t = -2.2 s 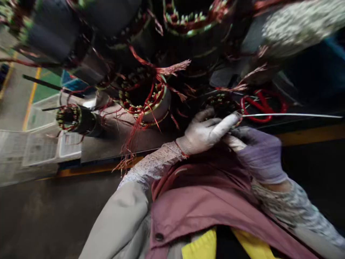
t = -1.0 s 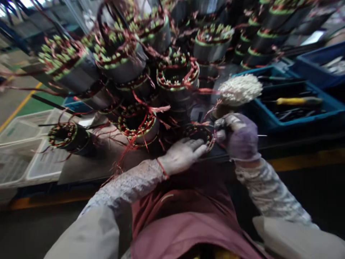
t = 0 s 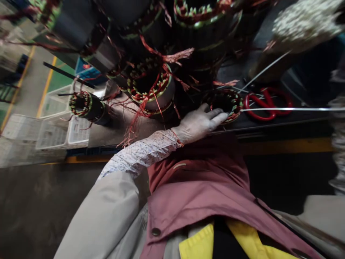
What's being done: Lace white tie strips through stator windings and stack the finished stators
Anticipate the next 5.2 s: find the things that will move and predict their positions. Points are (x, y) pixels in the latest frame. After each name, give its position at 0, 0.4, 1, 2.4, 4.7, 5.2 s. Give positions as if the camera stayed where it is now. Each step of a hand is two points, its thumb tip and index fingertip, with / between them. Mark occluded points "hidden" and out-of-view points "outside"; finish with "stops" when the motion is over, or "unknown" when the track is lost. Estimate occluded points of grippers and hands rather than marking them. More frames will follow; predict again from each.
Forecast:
copper-wound stator: (224, 108) (227, 106) (228, 105) (226, 104) (226, 103) (226, 101)
white tie strip: hidden (236, 137) (232, 140) (231, 137) (221, 141) (223, 126)
left hand: (210, 123)/(223, 116) (215, 123)/(226, 113) (219, 122)/(231, 105) (222, 123)/(230, 109) (222, 122)/(225, 114) (221, 116)/(224, 115)

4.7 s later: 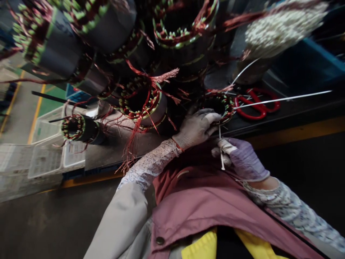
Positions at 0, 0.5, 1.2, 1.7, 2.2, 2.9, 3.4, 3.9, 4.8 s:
red-handled scissors: (253, 104) (253, 104) (253, 104) (253, 104) (253, 104) (253, 104) (253, 104) (253, 104) (247, 142)
copper-wound stator: (218, 108) (217, 106) (218, 107) (218, 108) (217, 107) (217, 107) (218, 108) (217, 109) (213, 117)
white tie strip: (221, 147) (220, 132) (221, 131) (221, 129) (222, 128) (222, 129) (232, 128) (243, 127) hidden
left hand: (218, 126)/(219, 118) (216, 122)/(218, 119) (216, 123)/(222, 121) (216, 124)/(222, 122) (215, 124)/(222, 121) (215, 124)/(221, 122) (216, 124)/(223, 118) (211, 132)/(219, 115) (212, 137)/(213, 123)
right hand: (216, 137)/(218, 146) (218, 129)/(218, 137) (216, 130)/(217, 136) (214, 131)/(216, 139) (217, 130)/(216, 137) (214, 125)/(217, 128) unknown

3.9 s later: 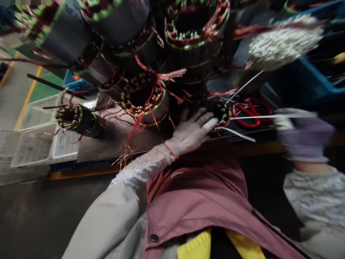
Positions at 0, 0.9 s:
red-handled scissors: (249, 112) (241, 150)
copper-wound stator: (216, 115) (212, 122)
left hand: (208, 137)/(217, 121) (209, 141)/(211, 128)
right hand: (270, 113)/(268, 110) (237, 149)/(237, 134)

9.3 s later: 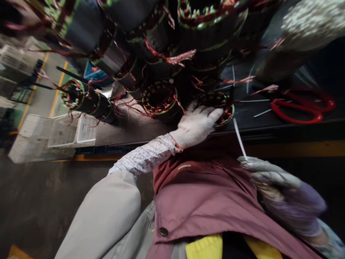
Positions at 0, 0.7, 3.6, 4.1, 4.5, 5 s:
copper-wound stator: (216, 108) (215, 109) (221, 111) (225, 111) (232, 104) (232, 105)
white tie strip: (240, 140) (220, 127) (311, 99) stops
left hand: (213, 127)/(221, 112) (216, 121)/(212, 102) (211, 127)/(216, 122) (214, 124)/(223, 121) (221, 118)/(230, 116) (224, 122)/(232, 112)
right hand: (251, 175)/(249, 173) (222, 136)/(224, 133) (288, 20)/outside unknown

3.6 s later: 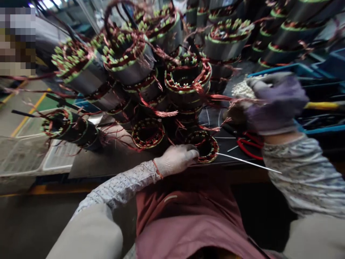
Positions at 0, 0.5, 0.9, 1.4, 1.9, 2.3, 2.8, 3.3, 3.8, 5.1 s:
copper-wound stator: (202, 147) (204, 147) (209, 142) stops
white tie strip: hidden hidden hidden (214, 177) (210, 162) (214, 163) (211, 159) (212, 162) (213, 162) hidden
left hand: (194, 162)/(199, 156) (197, 158)/(204, 155) (202, 154)/(209, 152) (205, 157)/(210, 149) (206, 156)/(212, 145) (209, 156)/(213, 155) (208, 156)/(212, 157) (205, 155)/(207, 141) (211, 156)/(214, 155) (192, 171)/(191, 156)

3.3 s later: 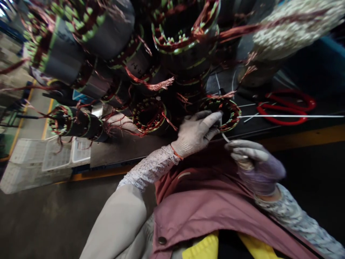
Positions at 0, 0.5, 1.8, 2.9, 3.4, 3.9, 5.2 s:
copper-wound stator: (221, 115) (222, 114) (219, 114) (213, 122) (216, 120) (219, 117) (219, 114)
white tie strip: (225, 137) (226, 136) hidden (276, 85) (262, 78) stops
left hand: (217, 129)/(219, 113) (224, 130)/(227, 129) (201, 149)/(199, 133) (206, 135)/(213, 133) (209, 137)/(216, 130) (211, 133)/(222, 128) (220, 131)/(224, 118)
right hand: (231, 153)/(231, 155) (224, 144)/(226, 144) unknown

